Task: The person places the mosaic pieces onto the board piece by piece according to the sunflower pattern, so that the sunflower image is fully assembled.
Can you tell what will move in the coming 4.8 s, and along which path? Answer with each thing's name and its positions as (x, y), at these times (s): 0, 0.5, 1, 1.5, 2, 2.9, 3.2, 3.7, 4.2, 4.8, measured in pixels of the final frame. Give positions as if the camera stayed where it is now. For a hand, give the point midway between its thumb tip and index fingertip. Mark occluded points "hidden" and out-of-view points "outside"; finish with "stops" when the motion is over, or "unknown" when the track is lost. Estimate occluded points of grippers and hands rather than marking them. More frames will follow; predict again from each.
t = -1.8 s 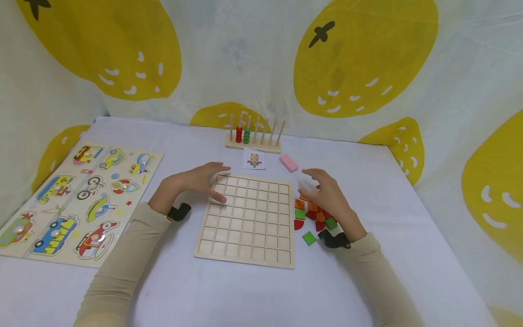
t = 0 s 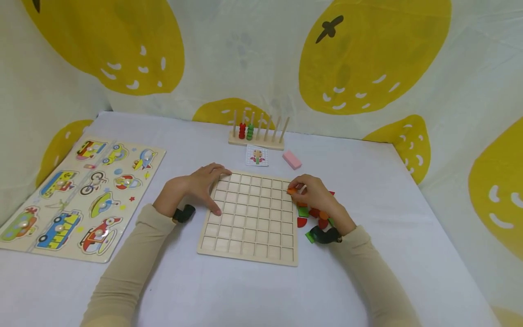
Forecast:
orange square tile: (292, 192) (276, 190) (260, 192) (254, 192) stops
red triangle tile: hidden hidden hidden hidden hidden hidden hidden (326, 195) (326, 194) (312, 191)
right hand: (296, 193) (279, 192) (264, 193) (259, 193) (259, 194) (285, 191) (302, 189) (323, 185) (329, 193) (319, 190)

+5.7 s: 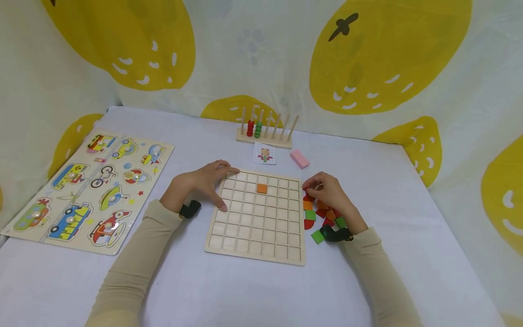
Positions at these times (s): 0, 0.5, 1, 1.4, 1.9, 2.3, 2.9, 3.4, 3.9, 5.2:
red triangle tile: (306, 190) (295, 187) (272, 188) stops
red triangle tile: hidden hidden hidden hidden hidden hidden hidden (313, 195) (314, 194) (289, 187)
right hand: (310, 190) (300, 186) (278, 188) (276, 192) (276, 193) (277, 192) (302, 187) (317, 197) (317, 196) (292, 190)

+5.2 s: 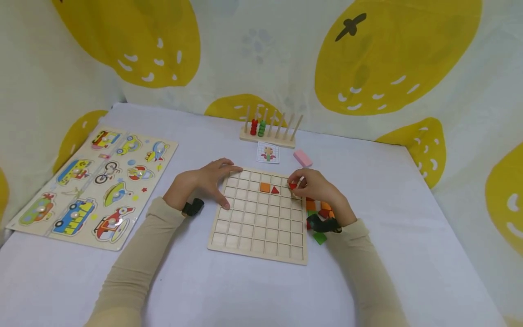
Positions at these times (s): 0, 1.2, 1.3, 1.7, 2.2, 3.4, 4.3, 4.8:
red triangle tile: (293, 186) (253, 183) stops
orange round tile: (333, 214) (333, 214) (333, 214) (333, 214) (333, 214) (333, 214) (333, 214) (324, 203)
orange square tile: (325, 204) (325, 204) (325, 204) (325, 204) (325, 204) (325, 204) (325, 204) (318, 193)
right hand: (296, 189) (256, 185) (256, 185) (256, 187) (256, 188) (309, 193) (337, 215) (329, 204)

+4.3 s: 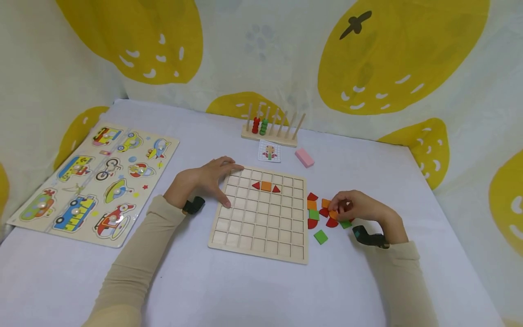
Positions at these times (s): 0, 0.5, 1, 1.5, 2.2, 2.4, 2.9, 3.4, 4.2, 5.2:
orange round tile: (333, 214) (325, 203) (323, 201) (320, 201) (321, 203) (321, 201) (293, 197) (272, 198) (265, 197) (265, 196)
orange square tile: (326, 203) (320, 193) (318, 188) (318, 188) (318, 188) (318, 188) (318, 188) (318, 188) (318, 188) hidden
right hand: (339, 215) (330, 204) (329, 203) (326, 203) (325, 205) (325, 203) (296, 200) (275, 203) (270, 200) (313, 188)

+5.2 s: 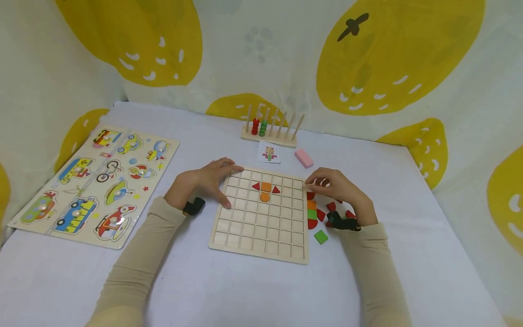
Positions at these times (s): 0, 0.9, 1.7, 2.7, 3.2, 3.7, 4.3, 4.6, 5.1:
orange square tile: hidden (317, 189) (317, 189) (291, 199) (281, 200) (277, 199) stops
right hand: (313, 188) (323, 189) (321, 190) (292, 202) (287, 204) (283, 204) (303, 203) (315, 202) (318, 201)

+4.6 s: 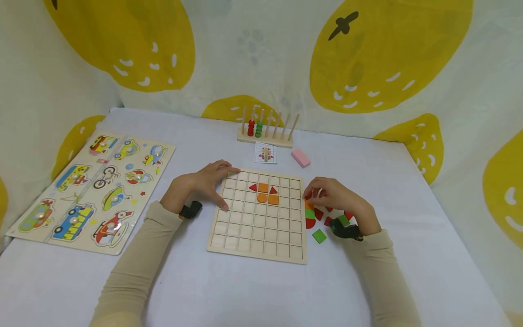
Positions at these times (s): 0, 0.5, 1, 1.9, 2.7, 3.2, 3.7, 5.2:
orange square tile: (309, 204) (309, 203) (309, 196) (311, 201) (287, 198) (265, 198) (251, 196) (251, 196)
right hand: (312, 201) (315, 200) (314, 197) (316, 204) (290, 201) (268, 200) (255, 199) (293, 193)

